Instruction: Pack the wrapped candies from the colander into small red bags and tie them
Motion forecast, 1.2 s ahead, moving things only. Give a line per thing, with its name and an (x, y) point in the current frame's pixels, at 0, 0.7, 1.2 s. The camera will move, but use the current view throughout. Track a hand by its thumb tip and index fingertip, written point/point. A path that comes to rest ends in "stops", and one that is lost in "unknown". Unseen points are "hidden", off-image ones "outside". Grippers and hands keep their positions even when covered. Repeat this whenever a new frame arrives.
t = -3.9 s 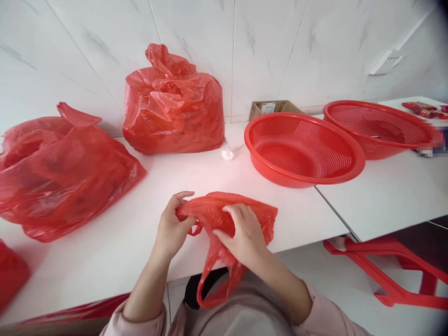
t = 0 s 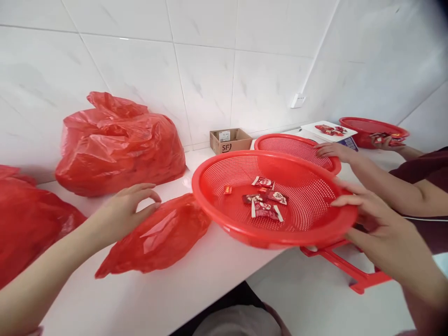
red colander with wrapped candies: (273, 198) (263, 178) (263, 178)
left hand: (160, 203)/(160, 204) (149, 267)/(150, 253) (126, 249)/(133, 242)
right hand: (333, 217)/(331, 205) (256, 234)/(251, 219) (202, 238)/(191, 219)

